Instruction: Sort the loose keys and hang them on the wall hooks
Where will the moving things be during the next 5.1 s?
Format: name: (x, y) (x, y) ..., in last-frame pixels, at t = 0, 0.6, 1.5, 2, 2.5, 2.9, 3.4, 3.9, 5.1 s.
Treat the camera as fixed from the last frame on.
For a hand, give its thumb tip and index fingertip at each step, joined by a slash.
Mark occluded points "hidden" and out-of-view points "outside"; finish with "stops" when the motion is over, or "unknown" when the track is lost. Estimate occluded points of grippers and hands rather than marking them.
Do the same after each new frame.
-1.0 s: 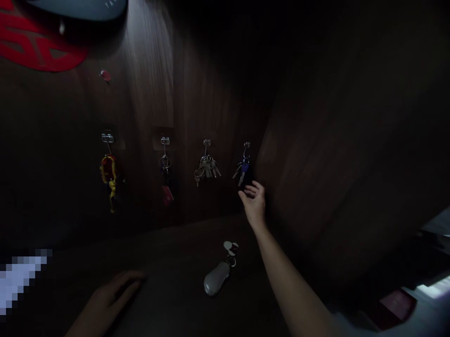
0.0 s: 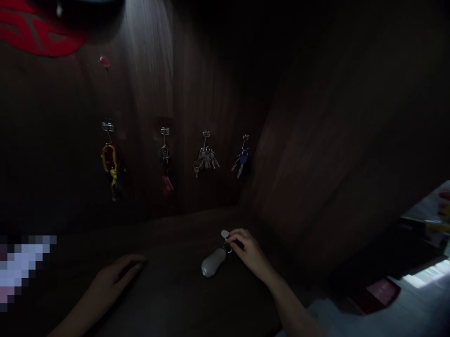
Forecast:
keychain with gray-white pendant: (215, 259) (210, 261) (206, 251) (155, 257) (146, 259) (156, 254) (241, 187) (246, 170) (241, 170)
left hand: (139, 265)/(147, 261) (141, 264)/(149, 261) (143, 264)/(152, 255) (142, 255)/(151, 250) (141, 248)/(146, 254) (143, 253)/(149, 249) (148, 261)/(155, 256) (150, 265)/(158, 264) (151, 265)/(158, 268)
right hand: (231, 242)/(227, 244) (226, 244)/(221, 245) (211, 225)/(209, 225) (152, 240)/(150, 237) (150, 242)/(147, 249) (164, 231)/(162, 236) (248, 166)/(245, 169) (249, 145)/(248, 148) (211, 217)/(208, 212)

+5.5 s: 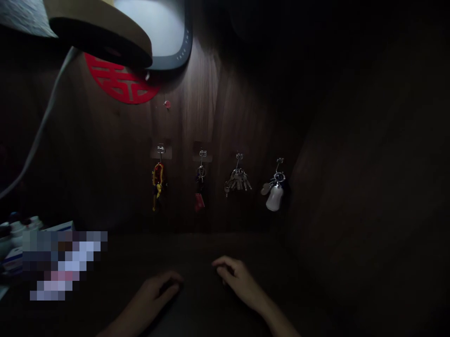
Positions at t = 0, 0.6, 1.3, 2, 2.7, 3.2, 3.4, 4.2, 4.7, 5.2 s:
keys with yellow-red braided cord: (157, 183) (157, 183) (157, 183) (158, 176) (151, 173) (151, 173) (147, 165) (131, 221) (118, 265) (118, 265)
key bunch with pink-red tag: (200, 188) (200, 188) (200, 188) (200, 188) (200, 188) (200, 188) (200, 188) (200, 188) (198, 180) (197, 176)
left hand: (181, 285)/(187, 285) (96, 275)/(116, 242) (73, 294)/(89, 253) (165, 182)/(150, 170) (162, 177)/(162, 175) (164, 172)/(161, 175) (158, 161)/(155, 170) (168, 234)/(167, 215) (209, 174)/(208, 176) (207, 165)/(209, 173)
right hand: (218, 268)/(211, 267) (258, 259)/(249, 228) (251, 246)/(246, 224) (209, 281)/(218, 290) (180, 173)/(164, 156) (177, 165)/(159, 152) (178, 167)/(160, 153) (212, 196)/(207, 184) (215, 189)/(203, 187) (217, 167)/(204, 155)

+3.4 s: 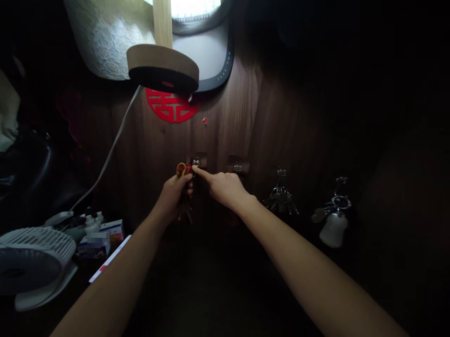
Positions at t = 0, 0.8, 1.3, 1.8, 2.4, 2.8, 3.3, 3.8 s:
keys with yellow-red braided cord: (184, 180) (167, 234) (153, 278) stops
key bunch with pink-red tag: (233, 205) (233, 205) (231, 196) (230, 192) (193, 276) hidden hidden hidden
left hand: (194, 176)/(191, 184) (198, 251)/(197, 229) (245, 192)/(243, 194) (243, 182)/(245, 191) (200, 283)/(201, 282) (285, 204)/(272, 189) (304, 203)/(298, 203) (300, 192)/(303, 198)
right hand: (212, 182)/(195, 166) (247, 217)/(242, 203) (252, 210)/(238, 207) (254, 185)/(240, 171) (313, 213)/(304, 203) (300, 202)/(289, 194) (308, 202)/(297, 200) (306, 193)/(286, 177)

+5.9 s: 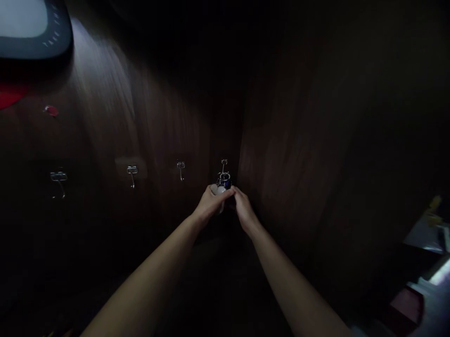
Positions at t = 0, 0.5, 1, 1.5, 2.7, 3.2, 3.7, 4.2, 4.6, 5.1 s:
key bunch with blue fob: (226, 184) (228, 185) (227, 184) (217, 177) hidden (195, 264) stops
keychain with gray-white pendant: (219, 191) (220, 189) (219, 188) (213, 187) outside outside stops
left hand: (233, 190)/(225, 188) (236, 189)/(231, 187) (237, 189)/(231, 186) (222, 174)/(223, 175) outside/(180, 317) outside/(144, 307) outside outside outside outside
right hand: (232, 186)/(223, 186) (244, 186)/(232, 175) (239, 177)/(224, 165) (241, 176)/(225, 164) (186, 323)/(167, 310) (185, 299)/(176, 287) (176, 280)/(180, 302) (209, 252)/(197, 293) (209, 255)/(199, 295) (201, 260)/(195, 299)

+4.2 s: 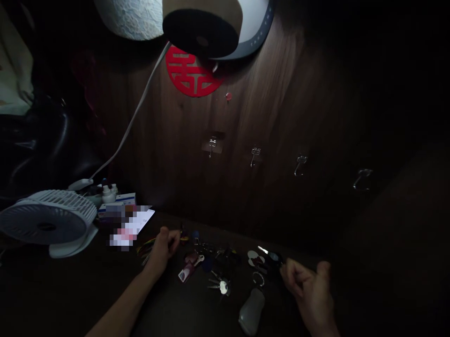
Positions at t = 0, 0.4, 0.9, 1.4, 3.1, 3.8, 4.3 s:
keys with yellow-red braided cord: (149, 247) (149, 247) (149, 247) (149, 247) (240, 227) (236, 167) (222, 156)
left hand: (165, 226)/(172, 251) (164, 224)/(173, 250) (158, 219)/(167, 247) (164, 218)/(168, 235) (238, 227)/(238, 224) (230, 163)/(229, 158) (217, 150)/(215, 145)
right hand: (323, 263)/(296, 288) (320, 265)/(296, 291) (310, 263)/(289, 290) (288, 262)/(272, 279) (262, 267)/(249, 258) (250, 274)/(240, 263) (244, 279)/(234, 271)

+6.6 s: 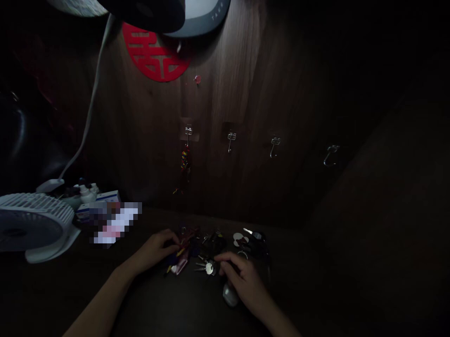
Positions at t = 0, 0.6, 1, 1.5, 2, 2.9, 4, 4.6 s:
key bunch with pink-red tag: (181, 257) (211, 267) (210, 265) (214, 263) (219, 264) (213, 261) stops
thin dark cord keychain: hidden hidden hidden hidden hidden (203, 238) (186, 154) (189, 152)
left hand: (180, 246)/(181, 250) (209, 249)/(207, 255) (205, 241)/(202, 246) (209, 249)/(216, 244) (215, 262)/(220, 252) (200, 232)/(198, 235) (186, 147)/(186, 143) (189, 143)/(190, 139)
right hand: (221, 261)/(213, 262) (221, 262)/(212, 263) (218, 262)/(213, 260) (221, 254)/(216, 252) (230, 246)/(226, 248) (218, 256)/(218, 249) (212, 262)/(210, 264) (209, 266)/(208, 267)

